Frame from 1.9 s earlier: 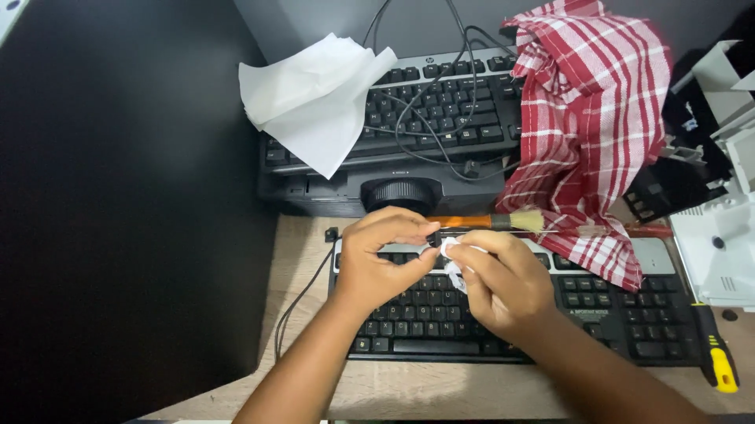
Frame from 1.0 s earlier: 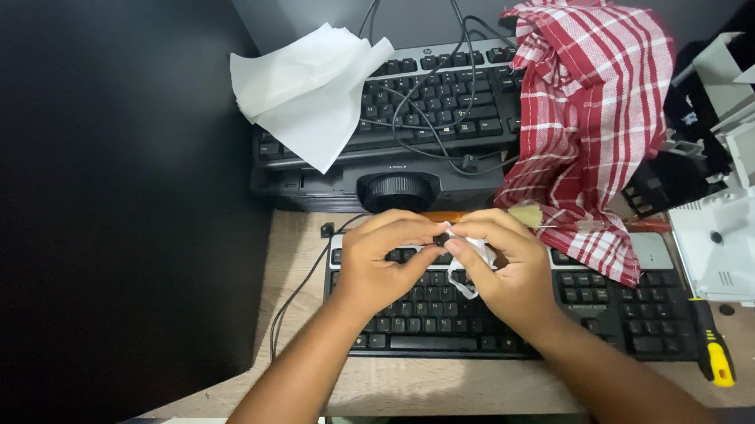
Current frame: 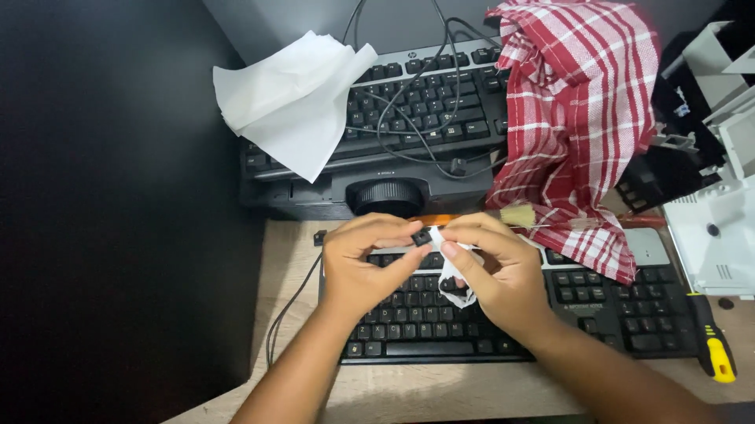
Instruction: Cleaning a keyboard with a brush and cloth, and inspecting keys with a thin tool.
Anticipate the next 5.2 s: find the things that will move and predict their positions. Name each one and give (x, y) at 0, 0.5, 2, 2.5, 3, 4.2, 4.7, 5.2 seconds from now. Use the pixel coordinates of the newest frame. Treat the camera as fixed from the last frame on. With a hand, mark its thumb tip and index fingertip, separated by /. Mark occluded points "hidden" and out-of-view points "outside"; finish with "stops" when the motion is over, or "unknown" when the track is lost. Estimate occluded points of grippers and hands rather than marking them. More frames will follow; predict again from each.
crumpled white tissue: (454, 270) (458, 263) (436, 249) (437, 244) (439, 246) (436, 247) (444, 252) (442, 249)
left hand: (428, 248)/(420, 224) (434, 247)/(432, 228) (425, 245)/(423, 229) (435, 252)/(423, 244) (428, 252)/(419, 237) (425, 245)/(424, 232) (432, 248)/(418, 238) (435, 250)/(429, 234)
right hand: (444, 246)/(436, 241) (441, 245)/(439, 237) (447, 252)/(430, 242) (450, 249)/(435, 237) (446, 246)/(434, 236) (440, 257)/(429, 241) (448, 260)/(441, 236) (447, 265)/(440, 239)

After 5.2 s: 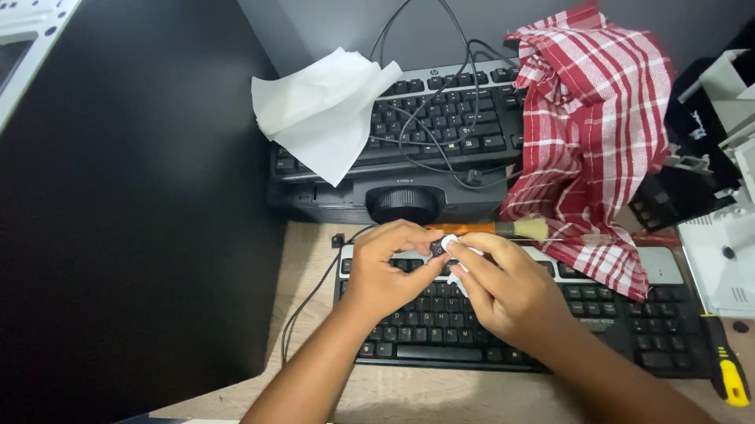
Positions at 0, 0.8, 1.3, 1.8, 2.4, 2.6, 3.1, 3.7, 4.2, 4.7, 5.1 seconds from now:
small black keycap: (438, 249) (442, 241) (439, 233) hidden hidden hidden (450, 252) (454, 257) (451, 257) (448, 256) (443, 255)
crumpled white tissue: (453, 252) (464, 263) (460, 266) (459, 267) (459, 258) (461, 261) (466, 262) (471, 267) (472, 274) (456, 258) (455, 262)
left hand: (447, 253)/(442, 237) (434, 246)/(444, 228) (436, 245)/(432, 226) (445, 247)/(442, 246) (447, 247)/(446, 243) (446, 245)/(446, 242) (447, 256)/(444, 237) (453, 260)/(450, 239) (462, 270)/(461, 254) (455, 267)/(453, 256) (452, 263)/(442, 252)
right hand: (457, 267)/(452, 242) (453, 269)/(456, 240) (449, 273)/(453, 242) (448, 277)/(453, 242) (457, 259)/(452, 242) (453, 261)/(452, 241) (453, 262)/(452, 241) (451, 263)/(453, 247) (456, 271)/(458, 261) (470, 265)/(454, 242) (470, 266)/(453, 246)

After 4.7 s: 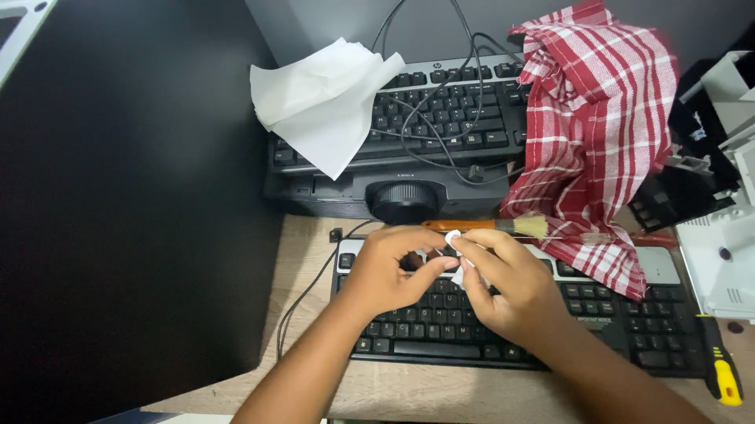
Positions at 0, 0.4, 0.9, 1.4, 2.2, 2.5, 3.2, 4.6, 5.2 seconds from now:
crumpled white tissue: (457, 253) (456, 257) (481, 277) (489, 284) (465, 255) (463, 257) (460, 250) stops
left hand: (456, 262)/(454, 251) (453, 258)/(443, 247) (446, 263)/(442, 248) (458, 262)/(459, 244) (442, 257)/(436, 255) (442, 254)/(440, 248) (442, 254)/(442, 247) (447, 257)/(446, 253) (447, 248)/(431, 250)
right hand: (470, 260)/(455, 237) (470, 261)/(455, 240) (459, 259)/(456, 253) (466, 256)/(463, 260) (461, 265)/(448, 257) (466, 272)/(450, 261) (466, 258)/(455, 252) (465, 248)/(458, 249) (467, 258)/(466, 252)

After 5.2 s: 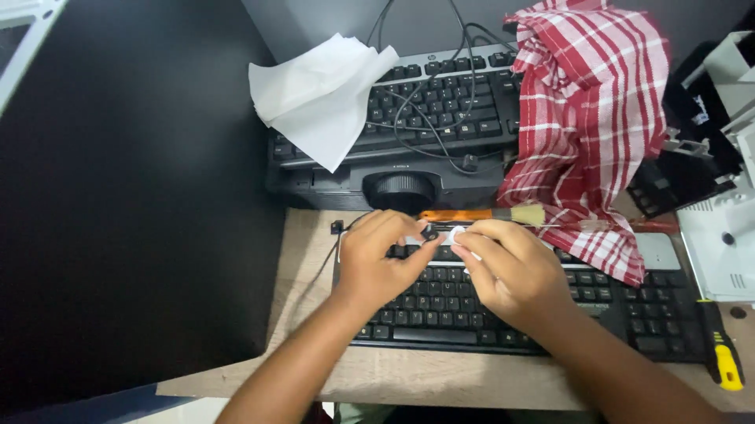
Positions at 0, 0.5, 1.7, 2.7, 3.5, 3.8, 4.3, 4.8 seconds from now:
small black keycap: (429, 233) (430, 211) (432, 234) (436, 239) (425, 229) (424, 233) (428, 253) (419, 237)
crumpled white tissue: (455, 237) (475, 220) (452, 236) (452, 240) (462, 259) (472, 258) (453, 249) (439, 242)
left hand: (440, 236)/(424, 238) (440, 215)/(427, 208) (431, 232)/(435, 227) (438, 249)/(439, 228) (421, 239)/(425, 221) (419, 245)/(424, 222) (412, 255)/(422, 220) (324, 183)/(347, 213)
right hand: (460, 246)/(459, 240) (473, 238)/(471, 227) (469, 243)/(444, 239) (456, 248)/(446, 242) (467, 249)/(457, 245) (445, 256)/(435, 225) (432, 260)/(422, 244) (425, 246)/(420, 234)

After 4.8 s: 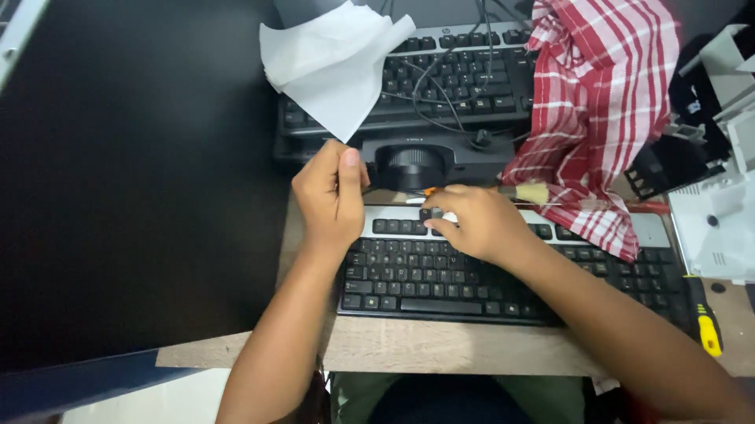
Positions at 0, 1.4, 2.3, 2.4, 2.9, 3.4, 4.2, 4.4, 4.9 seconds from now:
crumpled white tissue: (449, 218) (481, 212) (565, 179) (568, 182) (572, 197) stops
long thin red-handled screwdriver: (569, 206) (569, 206) (569, 206) (569, 206) (553, 207) (598, 214) (456, 303) (465, 312) (454, 278)
left hand: (348, 150)/(366, 183) (336, 251)/(344, 244) (352, 269)/(347, 238) (353, 269)/(347, 236) (351, 272)/(345, 249) (345, 299)/(359, 272) (375, 319)/(367, 277) (375, 318)/(367, 277) (365, 298)/(368, 275)
right hand: (432, 223)/(427, 211) (488, 208)/(464, 198) (576, 217)/(571, 196) (593, 219)/(588, 199) (602, 220)/(603, 204) (671, 277)/(658, 230) (544, 344)/(530, 319) (539, 363)/(531, 334) (535, 300)/(537, 287)

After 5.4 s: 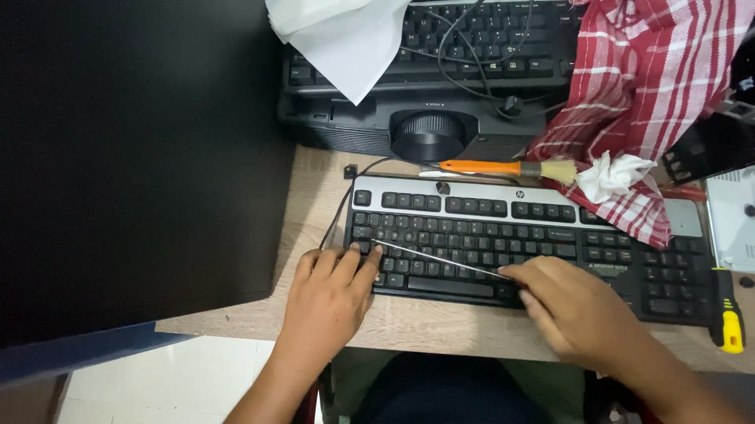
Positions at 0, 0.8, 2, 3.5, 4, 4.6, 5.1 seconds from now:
long thin red-handled screwdriver: (472, 269) (473, 288) (465, 287) (462, 294) stops
left hand: (365, 283)/(377, 251) (393, 290)/(378, 252) (396, 291)/(378, 251) (371, 244)/(370, 226) (347, 253)/(372, 221) (342, 250)/(370, 225) (348, 248)/(370, 222)
right hand: (525, 299)/(503, 273) (519, 328)/(507, 311) (520, 326)/(507, 310) (486, 339)/(499, 319) (492, 330)/(497, 316) (481, 335)/(496, 314) (466, 347)/(495, 315)

